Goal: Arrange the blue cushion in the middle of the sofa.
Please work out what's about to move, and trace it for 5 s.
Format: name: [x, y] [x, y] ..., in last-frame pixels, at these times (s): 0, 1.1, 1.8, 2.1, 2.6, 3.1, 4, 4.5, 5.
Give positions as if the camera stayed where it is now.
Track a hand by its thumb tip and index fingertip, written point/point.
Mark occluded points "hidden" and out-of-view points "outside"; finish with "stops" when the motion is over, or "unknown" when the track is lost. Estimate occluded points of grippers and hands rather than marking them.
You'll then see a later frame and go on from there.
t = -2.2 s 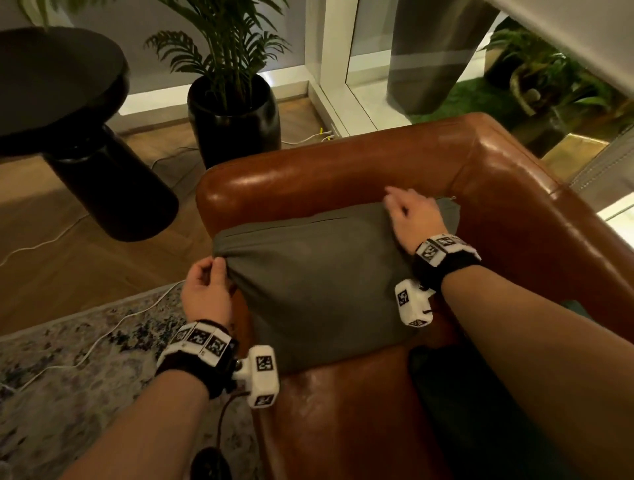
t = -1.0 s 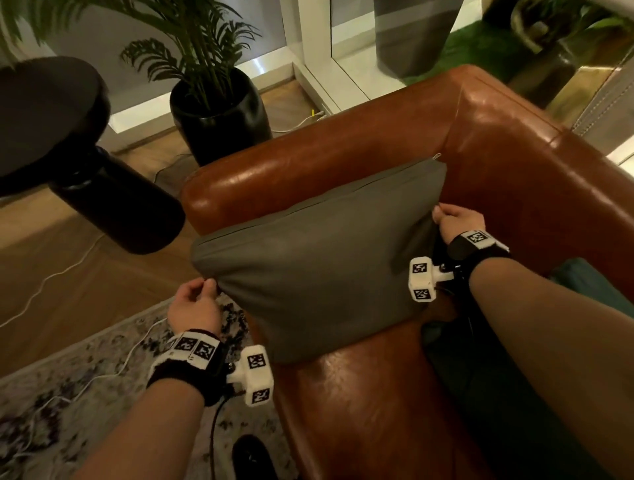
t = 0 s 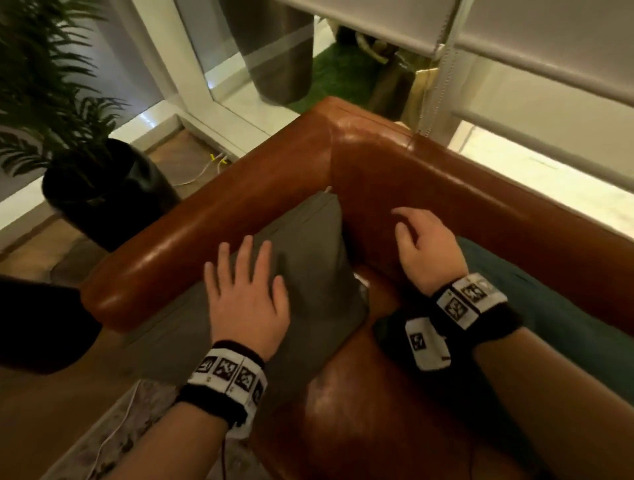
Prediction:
gray cushion: [267, 302] [324, 274] stops
blue cushion: [535, 346] [556, 367] [553, 374] [560, 375] [561, 381] [567, 384] [546, 369] [524, 359] [504, 357]
left hand: [280, 278]/[266, 245] [443, 268]/[436, 259] [427, 258]/[424, 248] [446, 271]/[457, 267] [443, 268]/[442, 262] [458, 254]/[451, 255] [423, 267]/[433, 261] [408, 297]/[407, 292] [385, 334]/[380, 327]
right hand: [400, 222]/[393, 208] outside outside outside outside outside outside outside [595, 476]/[589, 471]

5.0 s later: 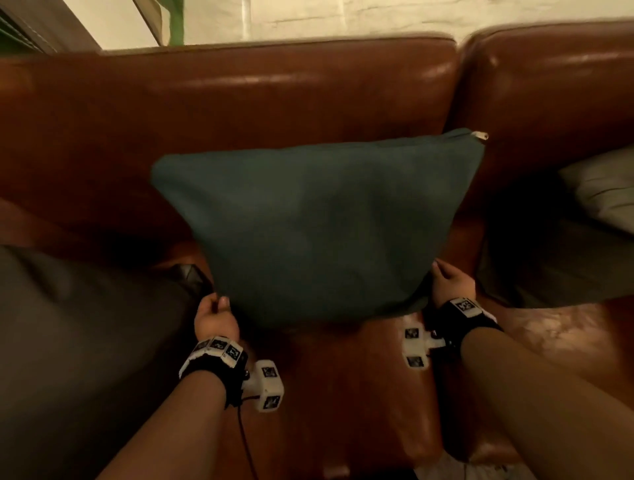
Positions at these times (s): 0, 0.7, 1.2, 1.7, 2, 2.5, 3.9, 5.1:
left hand: [220, 300]/[217, 295] [249, 186]/[236, 148] [229, 189]/[207, 148] [286, 266]/[265, 226] [275, 316]/[269, 286] [282, 367]/[286, 343] [249, 182]/[237, 153] [154, 188]/[160, 182]
right hand: [432, 260]/[431, 258] [409, 161]/[420, 127] [404, 152]/[414, 110] [383, 258]/[401, 221] [393, 308]/[387, 281] [415, 347]/[395, 320] [436, 162]/[438, 134] [484, 148]/[479, 150]

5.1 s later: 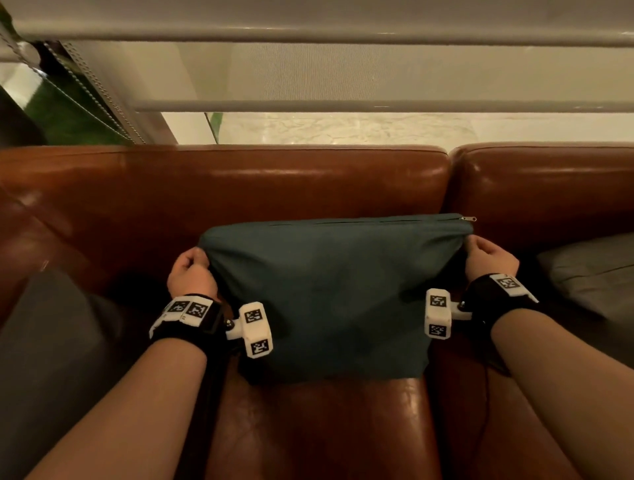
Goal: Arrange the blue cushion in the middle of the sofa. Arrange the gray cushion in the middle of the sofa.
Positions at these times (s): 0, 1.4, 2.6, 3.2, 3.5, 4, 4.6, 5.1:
blue cushion: [335, 295] [342, 297] [338, 301] [412, 293] stops
gray cushion: [597, 297] [597, 297] [597, 297] outside [598, 297] [598, 291] [600, 298] [596, 297]
left hand: [203, 250]/[208, 244] [202, 216]/[228, 237] [248, 248]/[231, 225] [633, 315]/[545, 278] [542, 269]/[511, 252] [505, 230]/[482, 237] [568, 249]/[534, 228] [564, 279]/[551, 242]
right hand: [471, 236]/[467, 236] [481, 241]/[494, 240] [463, 234]/[470, 212] outside outside outside outside outside

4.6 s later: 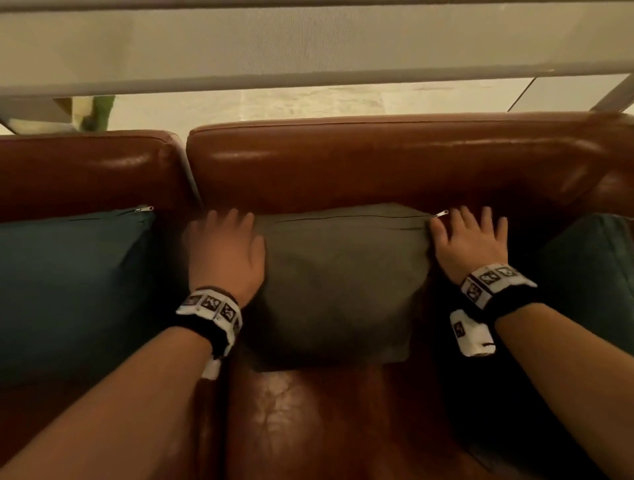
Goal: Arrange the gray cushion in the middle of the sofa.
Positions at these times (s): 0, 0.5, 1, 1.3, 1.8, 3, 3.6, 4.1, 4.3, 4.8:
gray cushion: [335, 285] [324, 285] [324, 283] [327, 279] [311, 287] [337, 281] [319, 285] [321, 285] [329, 289] [317, 280]
left hand: [257, 240]/[248, 217] [257, 271]/[244, 232] [258, 327]/[248, 295] [297, 361]/[308, 333] [309, 324]/[309, 289] [249, 365]/[233, 350] [197, 237]/[193, 246] [286, 243]/[282, 215] [275, 234]/[264, 209] [392, 209]/[388, 208]
right hand: [436, 219]/[449, 207] [375, 273]/[388, 234] [382, 324]/[392, 295] [347, 376]/[327, 350] [310, 259]/[304, 229] [226, 209]/[225, 212] [354, 235]/[359, 210] [362, 241]/[363, 213] [454, 234]/[464, 215] [431, 264]/[430, 264]

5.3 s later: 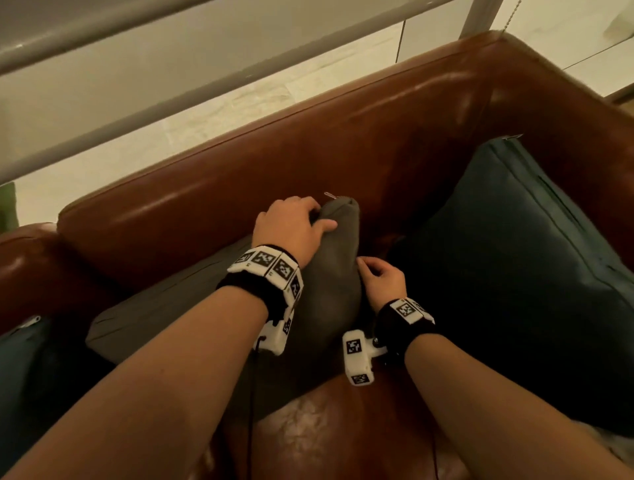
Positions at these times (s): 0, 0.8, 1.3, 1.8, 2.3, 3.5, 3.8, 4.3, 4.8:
gray cushion: [253, 312] [263, 306] [248, 317] [245, 325] [248, 326] [276, 320] [242, 323] [260, 316] [258, 327]
left hand: [336, 216]/[322, 211] [311, 196]/[306, 198] [213, 313]/[208, 279] [224, 291]/[214, 258] [246, 331]/[231, 291] [298, 456]/[298, 412] [293, 452]/[294, 401] [269, 408]/[240, 384] [167, 362]/[142, 355]
right hand: [358, 259]/[352, 259] [376, 324]/[377, 319] [245, 317]/[228, 282] [228, 283]/[218, 253] [263, 318]/[249, 280] [345, 421]/[324, 389] [300, 382]/[279, 352] [267, 252]/[260, 227] [136, 318]/[159, 303]

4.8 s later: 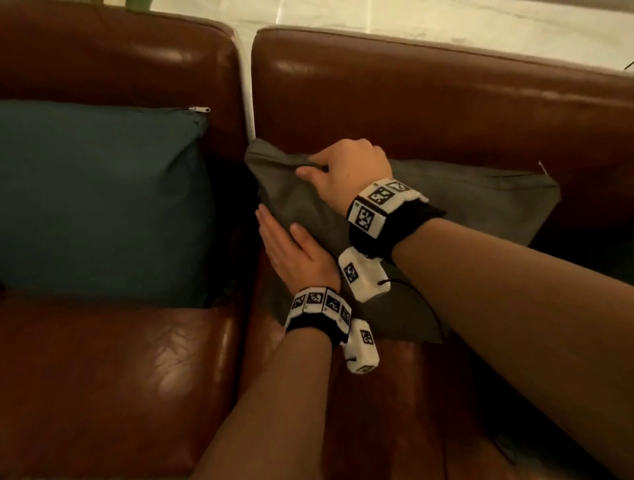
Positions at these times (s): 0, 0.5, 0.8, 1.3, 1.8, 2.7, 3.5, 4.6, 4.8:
gray cushion: [391, 242] [387, 239] [391, 237] [389, 240] [398, 225] [392, 236] [396, 230] [384, 233] [390, 242]
left hand: [292, 223]/[266, 205] [276, 302]/[270, 287] [276, 297]/[266, 281] [264, 297]/[257, 296] [264, 167]/[242, 124] [412, 185]/[406, 153] [426, 220]/[426, 176] [452, 213]/[452, 178] [372, 179]/[365, 156]
right hand: [298, 163]/[310, 167] [305, 144]/[306, 142] [319, 136]/[318, 135] [324, 130]/[322, 127] [346, 169]/[340, 142] [470, 190]/[477, 155] [491, 308]/[520, 292] [486, 231]/[515, 196] [466, 216]/[471, 180]

